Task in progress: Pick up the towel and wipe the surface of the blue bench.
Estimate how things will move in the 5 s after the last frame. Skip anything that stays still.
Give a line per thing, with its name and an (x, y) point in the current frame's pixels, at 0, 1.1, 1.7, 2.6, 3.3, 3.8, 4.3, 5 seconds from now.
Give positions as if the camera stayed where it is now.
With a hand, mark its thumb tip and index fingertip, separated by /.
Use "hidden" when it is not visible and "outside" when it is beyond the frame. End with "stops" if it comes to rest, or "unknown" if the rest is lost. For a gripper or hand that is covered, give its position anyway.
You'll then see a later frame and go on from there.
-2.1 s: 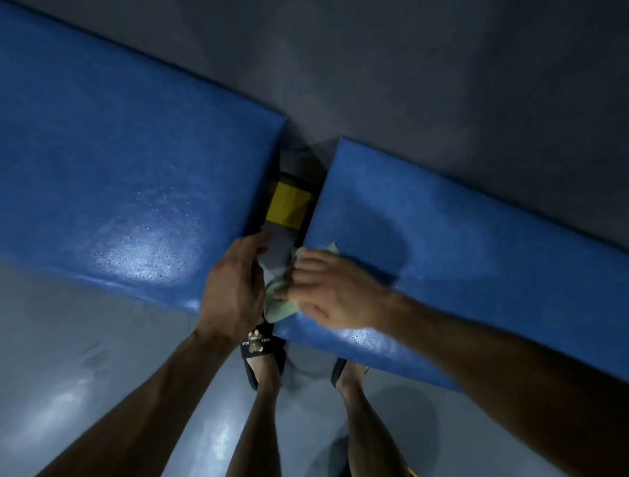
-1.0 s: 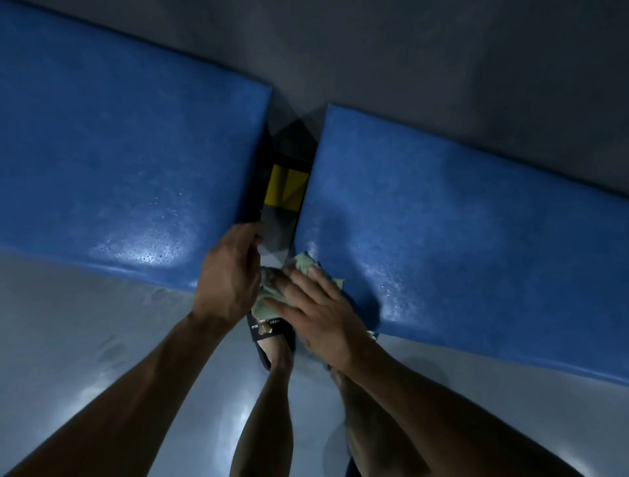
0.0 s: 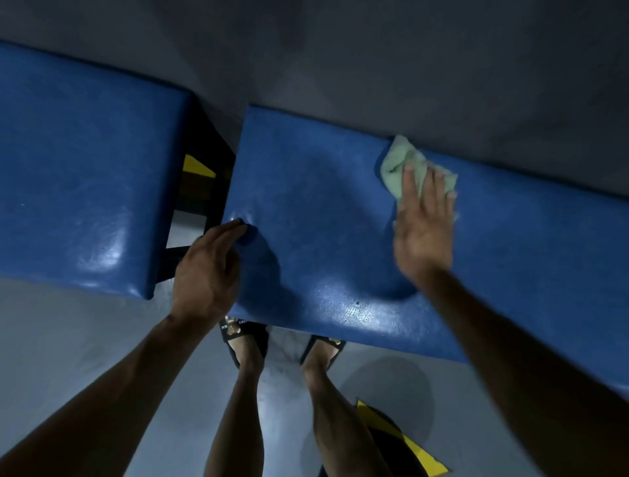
light green towel: (412, 173) (385, 174) (279, 140) (201, 290) (197, 328) (164, 307) (108, 287) (50, 227)
left hand: (230, 250)/(242, 225) (223, 252)/(243, 226) (143, 260)/(170, 226) (61, 273)/(101, 241) (37, 324)/(94, 288) outside/(28, 282) outside outside
right hand: (403, 210)/(417, 167) (376, 202)/(389, 167) (276, 170)/(280, 133) (210, 308)/(202, 313) (200, 337)/(194, 325) (175, 302)/(171, 297) (103, 273)/(137, 263) (43, 252)/(53, 220)

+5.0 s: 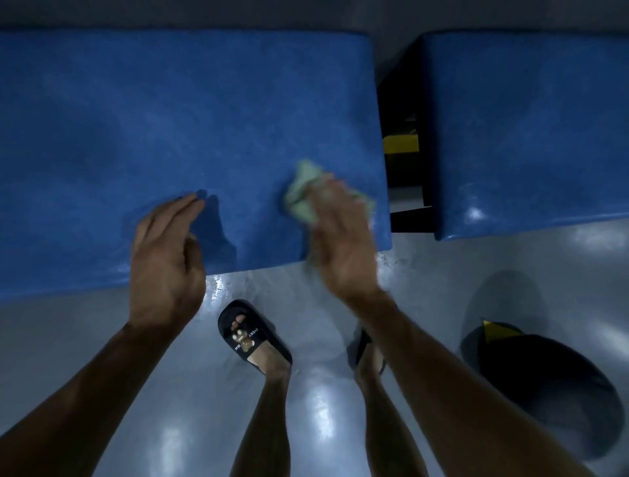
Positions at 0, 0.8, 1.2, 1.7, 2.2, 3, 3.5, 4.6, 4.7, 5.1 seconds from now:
light green towel: (316, 197) (253, 198) (367, 165) (349, 129) (342, 124) (233, 115) (246, 51) (358, 108) (358, 78) (310, 73)
left hand: (187, 235)/(198, 199) (158, 223)/(172, 175) (177, 211)/(177, 172) (192, 213)/(170, 164) (200, 216)/(175, 163) (186, 188)/(153, 127) (189, 198)/(154, 128) stops
right hand: (315, 223)/(317, 189) (240, 232)/(241, 192) (362, 170)/(385, 142) (349, 136)/(365, 102) (341, 129)/(356, 99) (246, 163)/(222, 114) (233, 81)/(227, 43) (350, 113)/(365, 89) (349, 74)/(367, 55) (310, 92)/(305, 58)

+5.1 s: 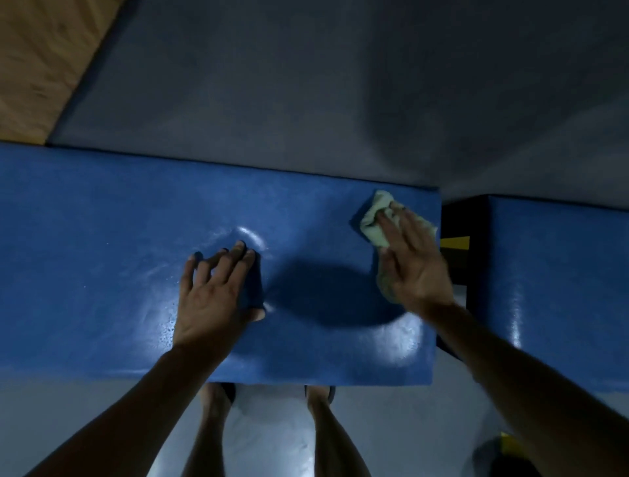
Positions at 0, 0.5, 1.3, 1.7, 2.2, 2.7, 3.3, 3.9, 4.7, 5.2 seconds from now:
light green towel: (388, 228) (249, 195) (197, 205) (206, 232) (288, 259) (334, 290) (339, 329) (364, 355) (206, 337) (243, 333)
left hand: (261, 317)/(247, 252) (161, 290)/(150, 238) (141, 295)/(131, 238) (141, 286)/(130, 238) (144, 284)/(132, 239) (143, 289)/(130, 240) (119, 319)/(136, 279) (127, 359)/(150, 316) (47, 358)/(66, 322) outside/(21, 295)
right hand: (385, 244)/(386, 213) (219, 217)/(242, 182) (201, 228)/(191, 196) (185, 262)/(202, 223) (261, 284)/(292, 256) (303, 307)/(335, 283) (308, 348)/(340, 320) (335, 375)/(359, 347) (180, 358)/(206, 329) (215, 342)/(252, 320)

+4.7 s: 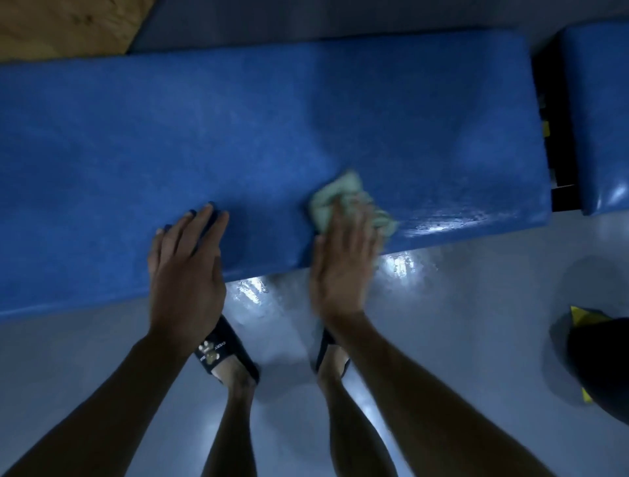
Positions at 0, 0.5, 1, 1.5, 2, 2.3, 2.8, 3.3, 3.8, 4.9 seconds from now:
light green towel: (346, 207) (385, 191) (366, 181) (370, 183) (322, 157) (237, 159) (308, 103) (349, 51) (339, 47) (188, 64)
left hand: (207, 253)/(214, 215) (152, 238)/(162, 200) (163, 236)/(167, 198) (166, 238)/(168, 198) (165, 236)/(168, 196) (166, 234)/(165, 186) (179, 211)/(162, 132) (178, 215)/(164, 136) (180, 215)/(165, 135) (156, 207)/(136, 128)
right hand: (326, 233)/(343, 200) (359, 205)/(385, 182) (355, 200)/(374, 171) (357, 211)/(377, 175) (323, 187)/(324, 149) (227, 200)/(229, 159) (288, 138)/(304, 101) (331, 76)/(345, 49) (336, 66)/(342, 44) (207, 91)/(186, 58)

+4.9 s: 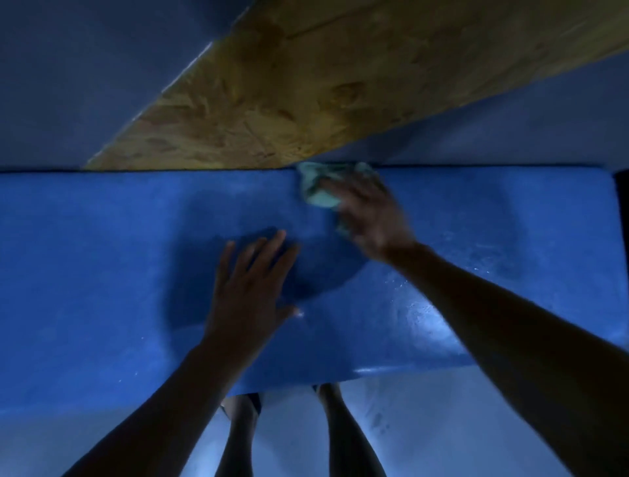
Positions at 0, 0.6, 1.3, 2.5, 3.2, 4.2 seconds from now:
light green towel: (332, 187) (313, 203) (392, 215) (360, 311) (406, 319) (153, 358)
left hand: (293, 315)/(289, 246) (220, 319)/(203, 247) (222, 314)/(201, 247) (225, 314)/(203, 248) (115, 366)/(109, 326) (108, 369)/(105, 325)
right hand: (346, 211)/(329, 180) (319, 237)/(316, 200) (373, 244)/(395, 211) (337, 340)/(357, 308) (392, 343)/(406, 310) (138, 392)/(149, 348)

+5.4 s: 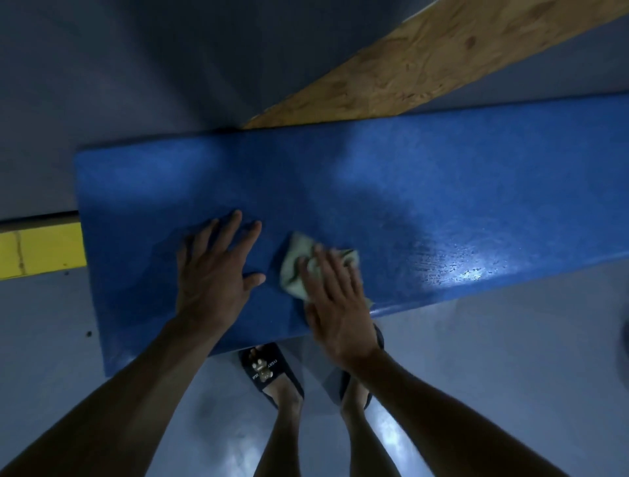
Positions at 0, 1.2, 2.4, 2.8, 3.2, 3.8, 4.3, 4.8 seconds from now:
light green towel: (313, 266) (304, 197) (301, 164) (432, 128) (316, 155) (227, 154) (313, 154) (335, 172)
left hand: (261, 277)/(252, 222) (263, 277)/(254, 224) (259, 280)/(252, 225) (261, 281)/(251, 224) (263, 283)/(252, 226) (175, 252)/(162, 211) (145, 259)/(136, 218) (152, 264)/(139, 219)
right hand: (309, 299)/(307, 260) (316, 224)/(302, 191) (297, 189)/(295, 159) (424, 141)/(434, 123) (329, 189)/(318, 153) (214, 173)/(220, 151) (293, 169)/(310, 147) (315, 194)/(336, 172)

